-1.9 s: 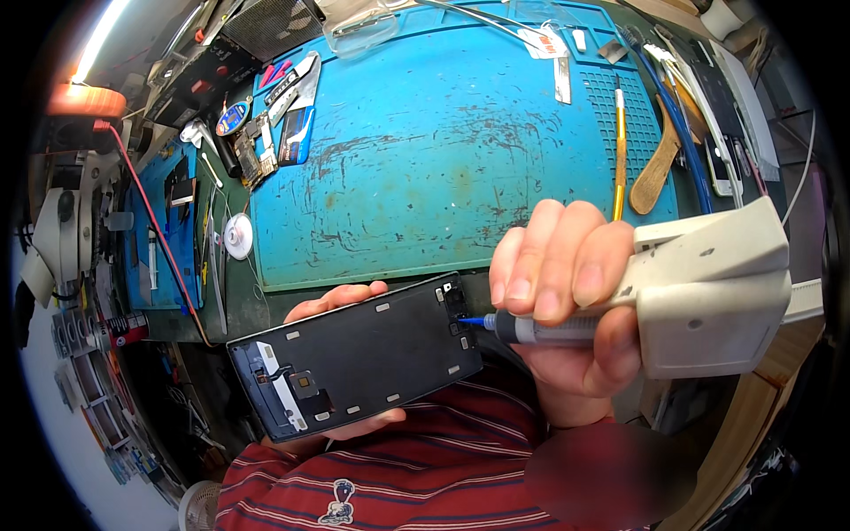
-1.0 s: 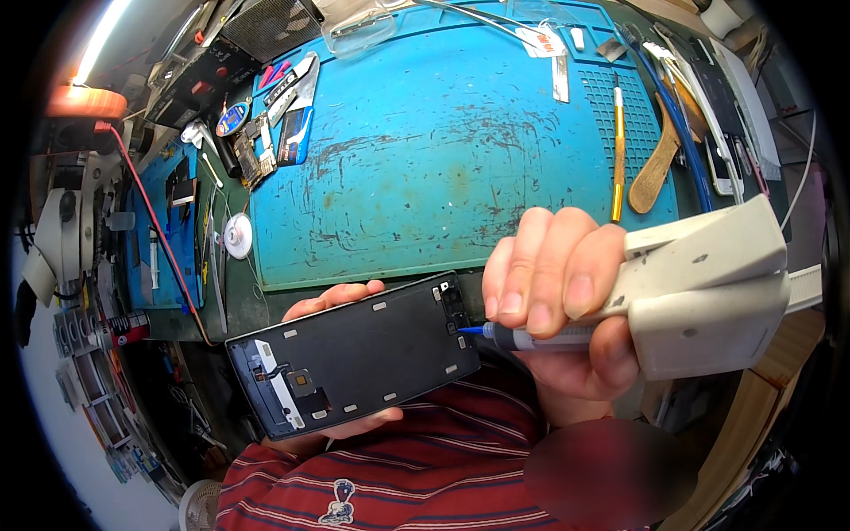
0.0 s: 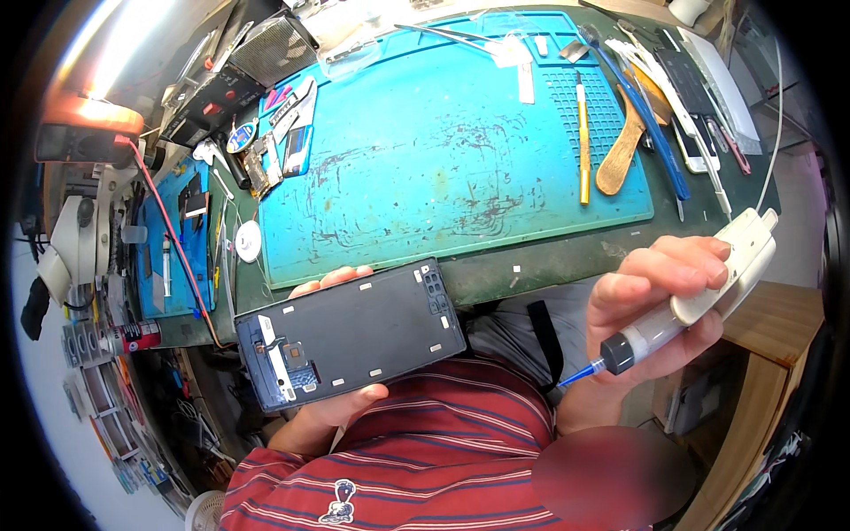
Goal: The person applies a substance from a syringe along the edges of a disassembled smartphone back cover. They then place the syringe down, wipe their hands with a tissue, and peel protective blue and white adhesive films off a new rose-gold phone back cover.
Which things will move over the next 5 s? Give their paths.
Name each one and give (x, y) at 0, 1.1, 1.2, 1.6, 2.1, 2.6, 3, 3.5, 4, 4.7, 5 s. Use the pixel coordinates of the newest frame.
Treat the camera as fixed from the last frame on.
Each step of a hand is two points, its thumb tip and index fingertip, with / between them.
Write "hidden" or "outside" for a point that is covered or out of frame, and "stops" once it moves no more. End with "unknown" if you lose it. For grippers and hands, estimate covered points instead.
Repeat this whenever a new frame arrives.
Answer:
black smartphone frame: (352, 336) (336, 331) (335, 329) (341, 327) (344, 331) (344, 332) (344, 332) (344, 331) (343, 331) (335, 253) (382, 182)
white glue gun with blue-tipped syringe: (701, 295) (705, 306) (704, 302) (654, 281) (580, 237) (569, 239) (568, 241) (574, 235) (580, 229) (742, 295) (764, 332)
left hand: (388, 401)/(316, 277) (403, 372)/(312, 275) (402, 370)/(308, 276) (397, 370)/(315, 278) (399, 379)/(318, 283) (401, 377)/(294, 287) (399, 380)/(294, 286) (398, 379)/(310, 285) (395, 375)/(331, 284) (364, 296)/(271, 210) (433, 190)/(367, 147)
right hand: (703, 335)/(727, 250) (705, 324)/(716, 234) (698, 325)/(713, 231) (608, 335)/(654, 200) (567, 300)/(531, 246) (546, 296)/(519, 250) (546, 300)/(519, 252) unknown

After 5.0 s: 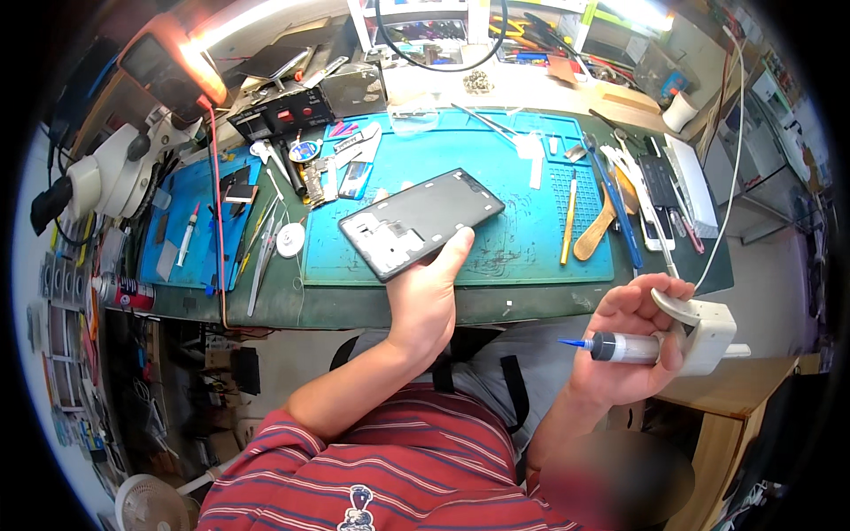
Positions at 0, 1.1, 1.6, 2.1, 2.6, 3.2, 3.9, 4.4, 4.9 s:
black smartphone frame: (421, 223) (444, 252) (444, 252) (444, 252) (444, 252) (444, 252) (444, 252) (457, 231) (416, 201)
white glue gun with blue-tipped syringe: (691, 341) (636, 361) (594, 393) (645, 327) (612, 116) (593, 105) stops
left hand: (464, 236)/(420, 193) (492, 412)/(505, 321) (547, 426)/(538, 393) (517, 412)/(511, 342) (285, 306)/(283, 268) (289, 320)/(295, 284) (330, 327)/(286, 270) (449, 297)/(424, 195) (427, 251)/(370, 161)
right hand: (670, 347)/(689, 288) (655, 356)/(673, 314) (629, 385)/(643, 342) (663, 334)/(685, 286) (631, 146)/(634, 104) (626, 130)/(629, 97) (609, 281)/(607, 254) (588, 294)/(591, 267) (545, 282)/(555, 242)

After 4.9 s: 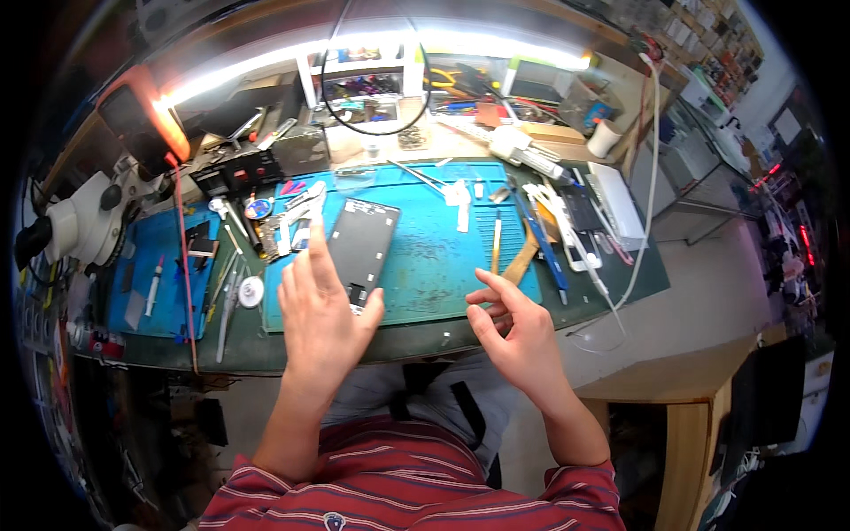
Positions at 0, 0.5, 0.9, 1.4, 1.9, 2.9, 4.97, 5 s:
black smartphone frame: (359, 252) (381, 268) stops
left hand: (371, 295)/(318, 221) (359, 273)/(301, 205) (202, 281)/(324, 236) (205, 340)/(292, 263) (206, 398)/(206, 288) (391, 422)/(392, 349) (202, 258)/(280, 245) (202, 258)/(280, 245)
right hand: (476, 312)/(482, 276) (618, 218)/(623, 205) (456, 290)/(456, 251) (279, 448)/(274, 359) (284, 440)/(273, 371) (367, 468)/(369, 428) (631, 219)/(633, 206) (627, 220)/(629, 209)

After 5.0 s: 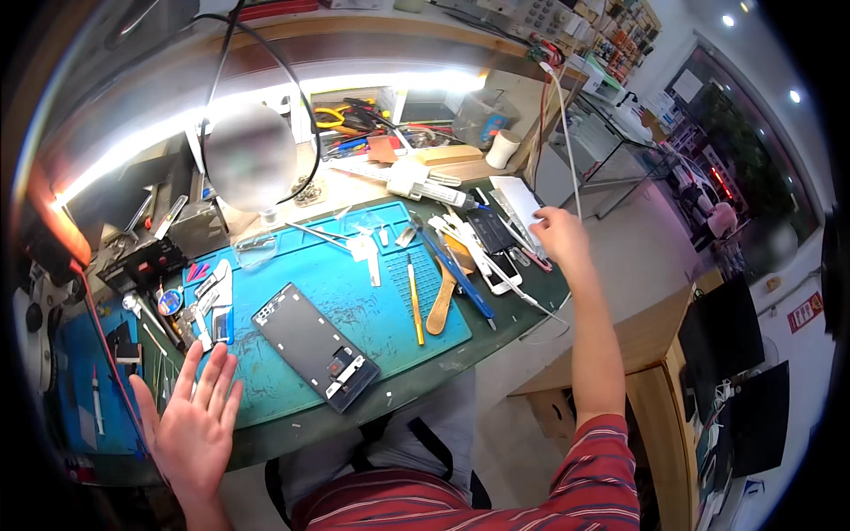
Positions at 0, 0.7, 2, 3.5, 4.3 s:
crumpled white tissue: hidden (476, 231) (358, 388) (281, 498) (285, 489)
left hand: (134, 378)/(202, 344) (151, 369)/(221, 336) (335, 407)/(332, 388) (256, 508)/(230, 431) (220, 518)/(203, 423)
right hand: (540, 226)/(539, 214) (492, 235)/(491, 227) (347, 407)/(329, 344) (302, 495)/(277, 477) (309, 510)/(280, 481)

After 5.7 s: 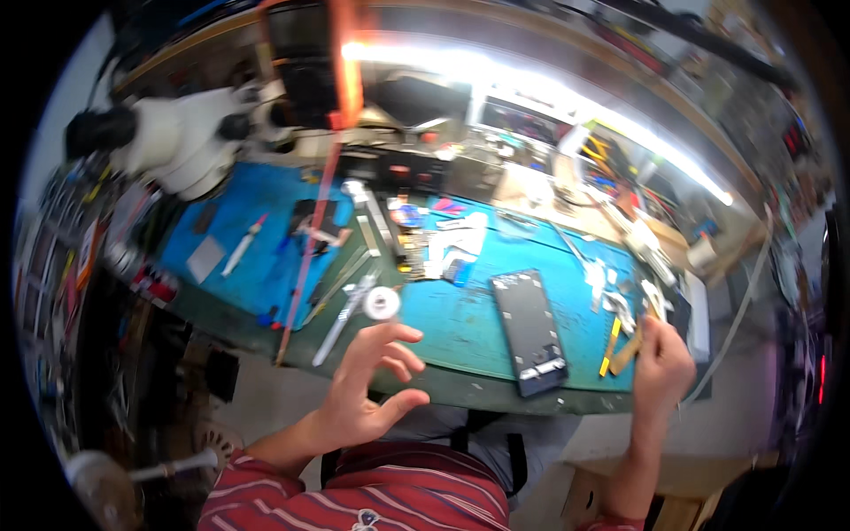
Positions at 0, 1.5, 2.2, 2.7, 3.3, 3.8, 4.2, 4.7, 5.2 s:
crumpled white tissue: (653, 299) (631, 318) stops
rose-gold phone panel with blue backing: hidden (308, 261) (368, 356) (444, 426) (441, 390) (442, 382) (440, 374) (438, 359) (442, 350)
large blue protective film: hidden hidden (359, 379) (468, 428) (458, 385) (465, 377) (465, 371) (473, 364) (472, 370)
left hand: (419, 389)/(419, 338) (301, 287)/(269, 236) (388, 398)/(380, 340) (414, 369)/(475, 417) (402, 344)/(467, 372) (412, 341)/(473, 369) (409, 333)/(474, 355) (403, 316)/(468, 332) (412, 312)/(477, 335)
right hand: (648, 330)/(659, 319) (507, 357)/(495, 326) (438, 390)/(424, 361) (485, 400)/(466, 385) (514, 352)/(511, 318) (517, 346)/(524, 317) (515, 355)/(522, 331) (495, 382)/(500, 356) (497, 411)/(508, 391)

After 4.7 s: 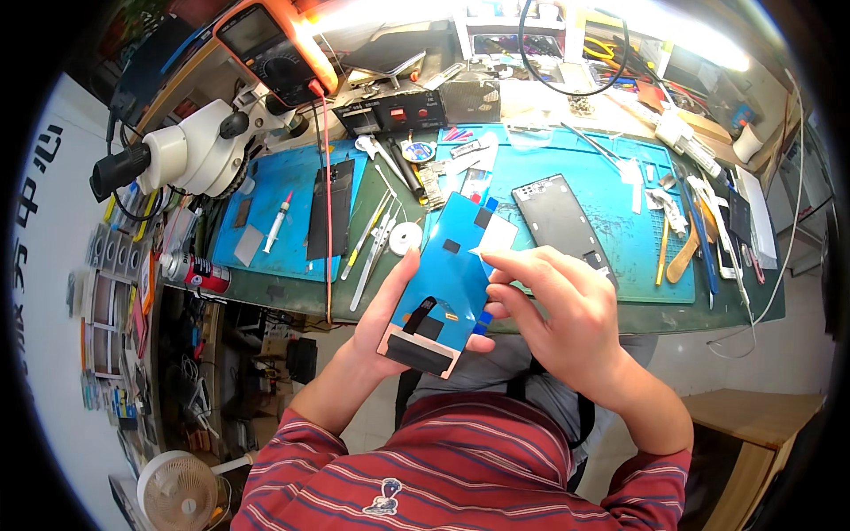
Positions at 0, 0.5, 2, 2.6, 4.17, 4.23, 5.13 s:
rose-gold phone panel with blue backing: (449, 283) (447, 271) (472, 287) (558, 334) (542, 316) (541, 317) (535, 318)
large blue protective film: (471, 276) (462, 278) (764, 227) (743, 237) stops
small blue protective film strip: hidden hidden (468, 358) (540, 397) (551, 350) (553, 351) (541, 387)
left hand: (402, 246)/(476, 250) (403, 236)/(485, 250) (408, 252)/(504, 262) (523, 287)/(592, 313) (504, 288)/(566, 302) (501, 285)/(568, 297) (488, 280)/(574, 292)
right hand: (503, 293)/(494, 259) (505, 324)/(499, 292) (783, 267)/(784, 255) (674, 294)/(675, 267) (569, 365)/(579, 323) (575, 357)/(587, 318) (564, 399)/(577, 379)

